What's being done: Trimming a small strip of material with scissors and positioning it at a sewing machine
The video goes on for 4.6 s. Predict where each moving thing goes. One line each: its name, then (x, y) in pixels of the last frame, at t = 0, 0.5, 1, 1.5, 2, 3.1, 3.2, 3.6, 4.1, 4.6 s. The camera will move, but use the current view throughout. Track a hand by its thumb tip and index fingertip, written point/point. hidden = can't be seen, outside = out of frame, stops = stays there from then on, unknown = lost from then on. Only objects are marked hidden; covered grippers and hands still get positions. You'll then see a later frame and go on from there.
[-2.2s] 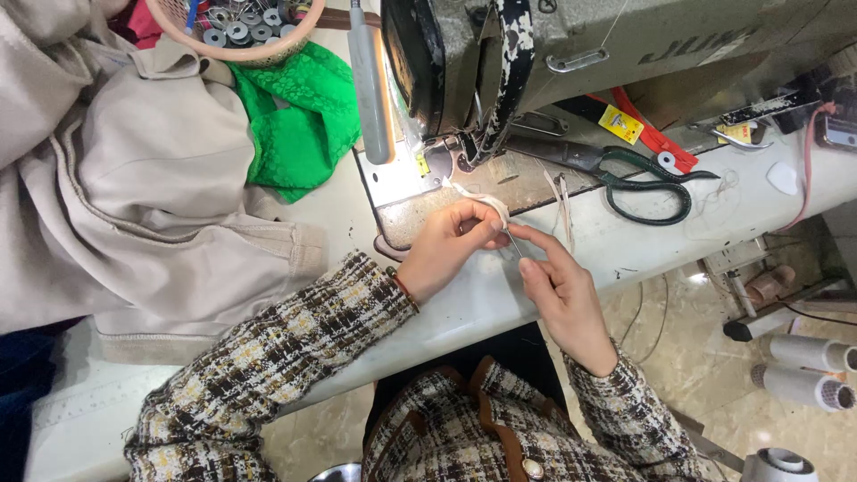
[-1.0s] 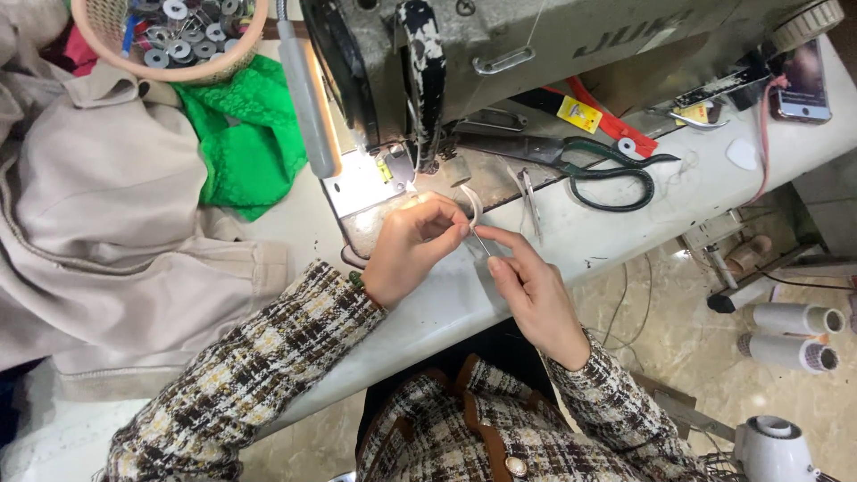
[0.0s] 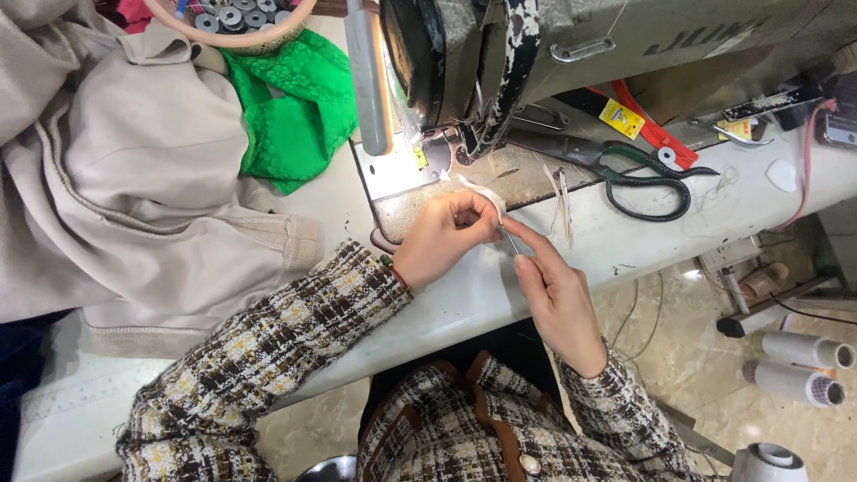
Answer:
narrow beige fabric strip: (490, 198) (494, 195) (507, 199) (494, 189) (495, 189) (514, 196) (513, 195) (505, 187) (511, 198) (517, 191)
left hand: (504, 221)/(502, 225) (495, 221)/(498, 222) (505, 210)/(502, 214) (498, 212)/(500, 216) (502, 213)/(503, 218) (512, 219)/(511, 214) (512, 207)/(522, 201) (514, 210)/(518, 211) (513, 219)/(513, 219) (511, 209)/(520, 217)
right hand: (525, 261)/(506, 222) (514, 259)/(500, 223) (518, 254)/(506, 222) (513, 257)/(506, 217) (519, 252)/(507, 214) (524, 242)/(513, 216) (527, 242)/(518, 217) (521, 247)/(524, 211) (519, 243)/(516, 221) (525, 241)/(519, 224)

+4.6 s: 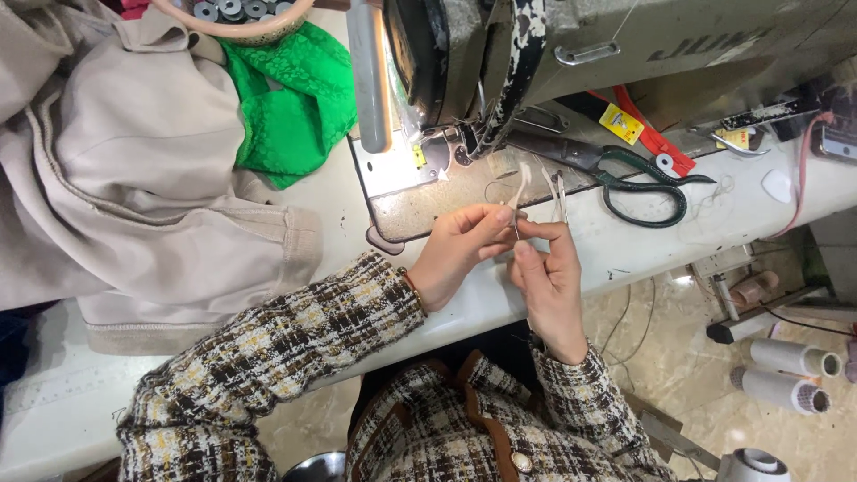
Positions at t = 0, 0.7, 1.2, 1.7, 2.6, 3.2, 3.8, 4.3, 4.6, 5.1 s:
narrow beige fabric strip: (518, 193) (511, 191) (514, 191) (508, 199) (505, 199) (498, 194) (511, 198) (494, 180) (503, 187) (504, 188)
left hand: (512, 211)/(520, 219) (501, 206)/(505, 213) (501, 206)/(505, 217) (504, 212)/(507, 222) (524, 212)/(526, 213) (511, 203)/(515, 216) (526, 218)/(537, 226) (503, 193)/(522, 210) (514, 200)/(526, 226) (512, 201)/(520, 228)
right hand: (525, 244)/(519, 226) (518, 250)/(511, 226) (516, 249)/(511, 221) (514, 248)/(509, 221) (521, 244)/(520, 236) (524, 261)/(518, 255) (531, 244)/(525, 247) (523, 255)/(516, 252) (527, 250)/(514, 255) (521, 244)/(507, 254)

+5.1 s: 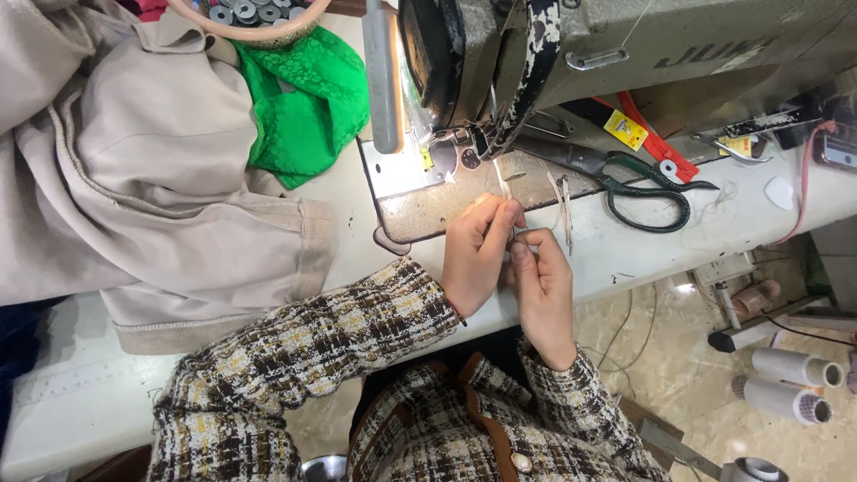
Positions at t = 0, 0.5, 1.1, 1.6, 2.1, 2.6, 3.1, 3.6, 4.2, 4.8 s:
narrow beige fabric strip: (505, 189) (505, 191) (502, 205) (504, 205) (482, 212) (464, 215) (464, 210) (480, 201) stops
long metal needle with thread: (514, 234) (521, 233) (539, 246) (556, 258) (546, 265) stops
left hand: (513, 202)/(521, 228) (517, 199)/(530, 219) (502, 222)/(504, 240) (488, 210)/(493, 232) (466, 229)/(460, 238) (443, 223)/(434, 239) (444, 221)/(438, 239) (441, 204)/(446, 201) (495, 226)/(493, 189) (460, 212)/(462, 225)
right hand: (521, 245)/(507, 254) (529, 243)/(518, 250) (562, 170)/(553, 145) (538, 196)/(540, 210) (541, 167)/(534, 173) (492, 199)/(511, 218) (513, 188)/(526, 205) (531, 167)/(535, 195) (503, 175)/(505, 189) (496, 179)/(510, 193)

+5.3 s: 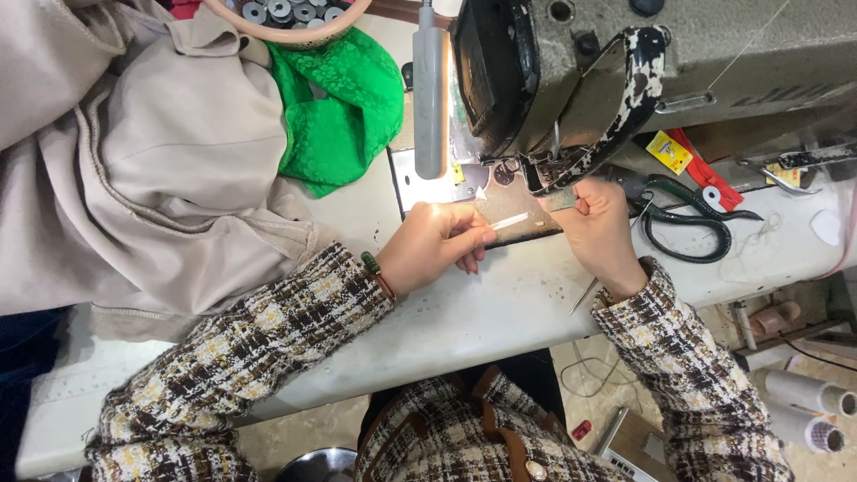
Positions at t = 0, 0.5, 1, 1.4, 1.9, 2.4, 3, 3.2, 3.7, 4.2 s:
narrow beige fabric strip: (509, 221) (510, 220) (511, 224) (525, 224) (524, 222) (513, 209) (520, 209) stops
left hand: (491, 236)/(485, 252) (491, 234)/(486, 251) (497, 226)/(512, 232) (512, 229)/(528, 232) (517, 220)/(509, 231) (506, 216)/(498, 235) (509, 215)/(501, 237) (510, 216)/(503, 237) (516, 214)/(517, 224) (515, 211)/(508, 229)
right hand: (540, 201)/(568, 222) (573, 190)/(598, 214) (534, 204)/(541, 210) (527, 201)/(532, 200) (544, 213)/(543, 204) (519, 208)/(547, 228) (553, 200)/(591, 221) (561, 199)/(597, 221) (516, 207)/(532, 220) (537, 207)/(549, 220)

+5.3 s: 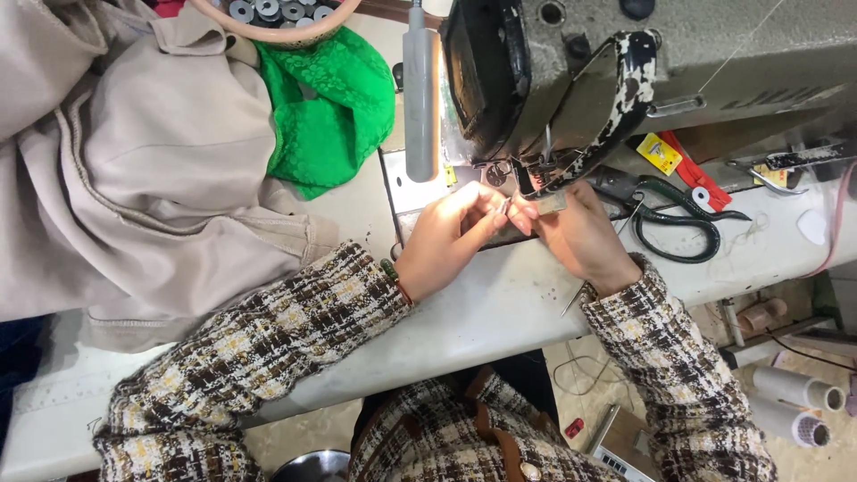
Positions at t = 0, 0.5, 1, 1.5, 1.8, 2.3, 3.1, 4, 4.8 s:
narrow beige fabric strip: (506, 206) (500, 204) (490, 206) (487, 210) (487, 208) (490, 212) (489, 214) (492, 221) (488, 198)
left hand: (510, 214)/(505, 210) (498, 208)/(499, 217) (478, 209)/(479, 211) (485, 220)/(475, 224) (486, 218)/(476, 225) (485, 218)/(474, 228) (484, 213)/(479, 223) (484, 219)/(477, 235) (491, 204)/(492, 186)
right hand: (534, 182)/(516, 191) (576, 170)/(583, 190) (488, 199)/(492, 206) (489, 204)/(505, 224) (492, 204)/(515, 224) (500, 205)/(517, 227) (494, 209)/(495, 224) (500, 210)/(506, 233) (512, 204)/(512, 208)

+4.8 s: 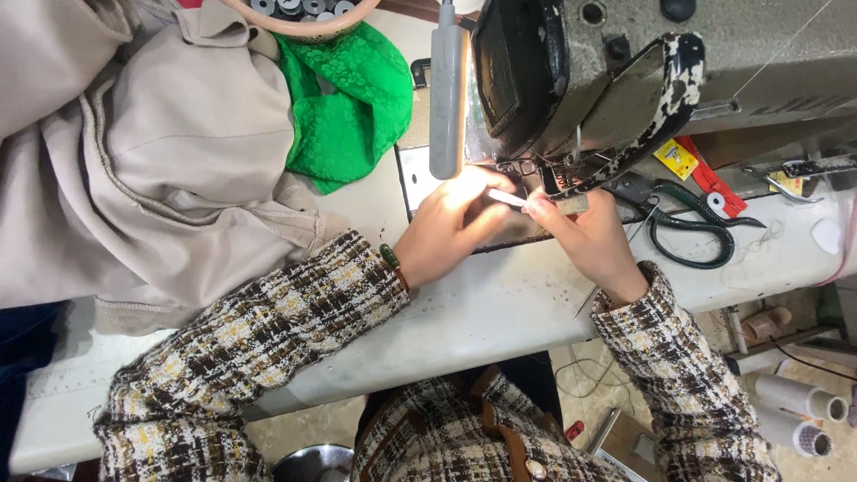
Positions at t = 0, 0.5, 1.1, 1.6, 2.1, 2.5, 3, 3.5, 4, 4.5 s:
narrow beige fabric strip: (508, 198) (515, 214) (520, 223) (517, 207) (518, 215) (519, 214) (524, 203) stops
left hand: (512, 205)/(513, 186) (512, 218)/(505, 226) (503, 228)/(502, 234) (516, 213)/(498, 228) (521, 216)/(504, 231) (518, 216)/(507, 234) (521, 195)/(508, 230) (523, 207)/(526, 217) (519, 192)/(520, 213) (519, 200)/(520, 208)
right hand: (531, 205)/(530, 209) (524, 207)/(520, 213) (542, 212)/(553, 231) (528, 208)/(526, 225) (519, 212)/(532, 225) (518, 210)/(523, 213) (523, 214)/(526, 207) (531, 201)/(538, 192) (531, 209)/(538, 202) (536, 197)/(549, 193)

